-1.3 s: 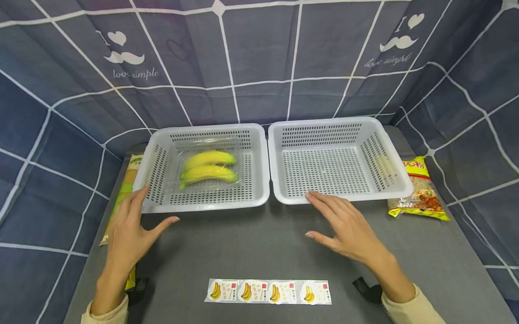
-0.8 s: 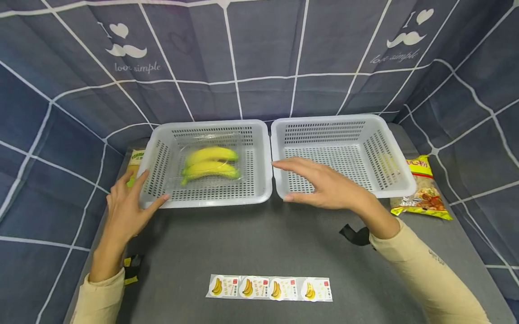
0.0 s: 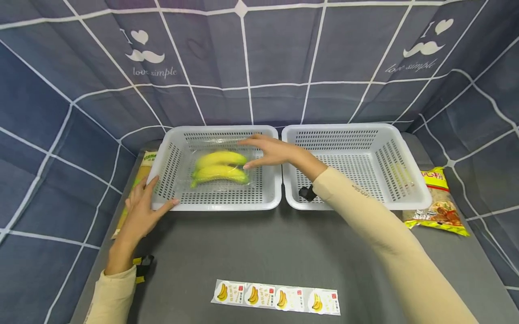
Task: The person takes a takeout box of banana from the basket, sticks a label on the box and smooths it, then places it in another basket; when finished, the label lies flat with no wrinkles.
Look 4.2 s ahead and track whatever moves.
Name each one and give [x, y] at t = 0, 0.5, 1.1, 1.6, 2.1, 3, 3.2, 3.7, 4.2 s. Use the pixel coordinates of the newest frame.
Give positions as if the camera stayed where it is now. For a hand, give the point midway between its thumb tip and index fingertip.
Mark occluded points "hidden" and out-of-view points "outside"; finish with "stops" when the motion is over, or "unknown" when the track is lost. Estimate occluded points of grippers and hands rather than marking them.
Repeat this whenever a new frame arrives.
clear plastic box of bananas: [220, 167] [220, 167] [218, 166] [217, 168] [221, 167] [243, 176] [246, 187] [270, 226] [268, 267]
right hand: [238, 155] [233, 154] [232, 155] [232, 153] [238, 147] [273, 155] [277, 163] [311, 202] [310, 239]

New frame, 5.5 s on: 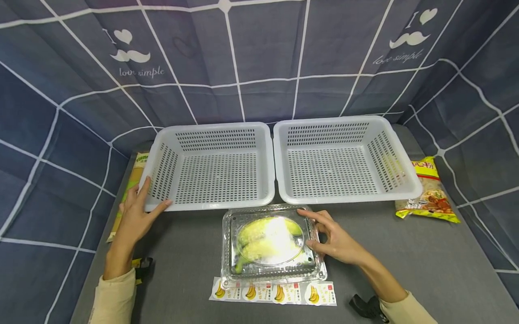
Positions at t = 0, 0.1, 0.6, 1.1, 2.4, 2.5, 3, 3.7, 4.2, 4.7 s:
strip of banana labels: [272, 293] [272, 293] [272, 293] [272, 293] [272, 293] [273, 291] [272, 290] [269, 289] [263, 291] [252, 296]
single banana label sticker: [287, 293] [287, 293] [287, 293] [287, 293] [287, 293] [287, 292] [287, 290] [284, 287] [278, 288] [267, 290]
left hand: [152, 189] [152, 189] [152, 189] [173, 213] [221, 302] [222, 303] [224, 306] [220, 309] [214, 310] [200, 314]
right hand: [302, 229] [301, 229] [301, 229] [303, 228] [315, 226] [313, 230] stops

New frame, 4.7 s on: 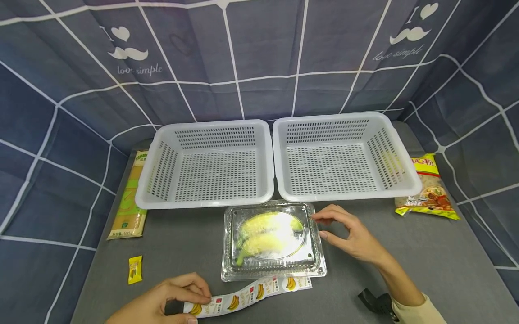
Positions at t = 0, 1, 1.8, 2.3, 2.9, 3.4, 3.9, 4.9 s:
strip of banana labels: [252, 293] [267, 244] [282, 222] [287, 225] [290, 226] [287, 226] [297, 216] [298, 215]
single banana label sticker: [267, 288] [280, 260] [280, 211] [285, 213] [287, 214] [286, 214] [273, 219] [274, 236]
left hand: [200, 312] [239, 217] [253, 220] [268, 223] [272, 220] [270, 220] [251, 220] [263, 236]
right hand: [315, 229] [273, 254] [284, 201] [287, 201] [285, 203] [285, 202] [296, 194] [298, 194]

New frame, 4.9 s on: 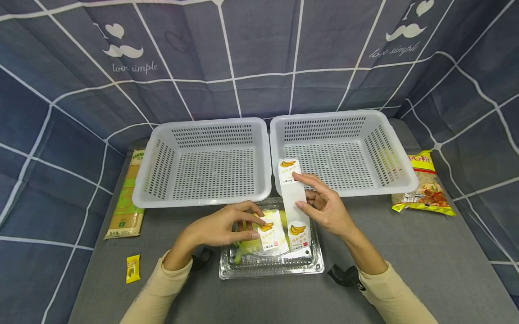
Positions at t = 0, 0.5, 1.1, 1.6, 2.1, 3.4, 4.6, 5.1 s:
strip of banana labels: [295, 213] [295, 214] [296, 214] [296, 214] [295, 214] [277, 244] [262, 253] [252, 266]
left hand: [260, 234] [267, 253] [265, 257] [264, 257] [262, 252] [246, 239] [225, 262] [215, 275]
right hand: [295, 192] [295, 192] [296, 192] [295, 192] [294, 193] [281, 242] [288, 243] [289, 249]

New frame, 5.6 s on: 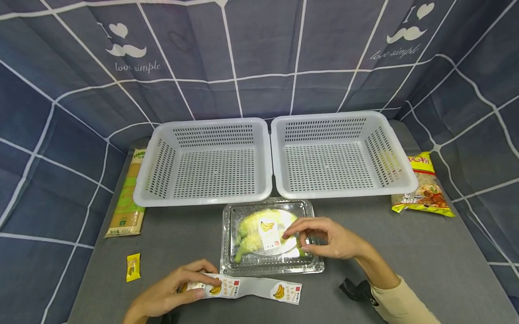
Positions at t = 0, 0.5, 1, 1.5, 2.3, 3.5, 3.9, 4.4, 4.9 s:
clear plastic box of bananas: [271, 237] [271, 237] [271, 237] [271, 237] [272, 236] [276, 249] [278, 234] [292, 192] [303, 159]
single banana label sticker: [269, 234] [269, 234] [269, 234] [269, 234] [270, 234] [275, 247] [276, 232] [291, 190] [302, 154]
left hand: [207, 290] [206, 281] [203, 246] [218, 225] [230, 225] [232, 230] [230, 216] [243, 175] [261, 144]
right hand: [294, 245] [296, 242] [308, 226] [349, 186] [377, 174] [373, 177] stops

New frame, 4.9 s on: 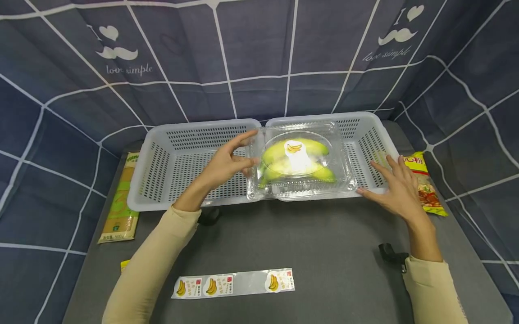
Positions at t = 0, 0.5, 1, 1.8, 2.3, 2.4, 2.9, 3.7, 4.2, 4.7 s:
clear plastic box of bananas: [298, 160] [317, 151] [320, 153] [323, 158] stops
single banana label sticker: [297, 156] [315, 145] [327, 148] [329, 152] [326, 154] stops
left hand: [256, 146] [276, 134] [295, 133] [302, 142] [300, 159] [299, 161] [299, 161] [298, 161] [281, 165] [265, 198]

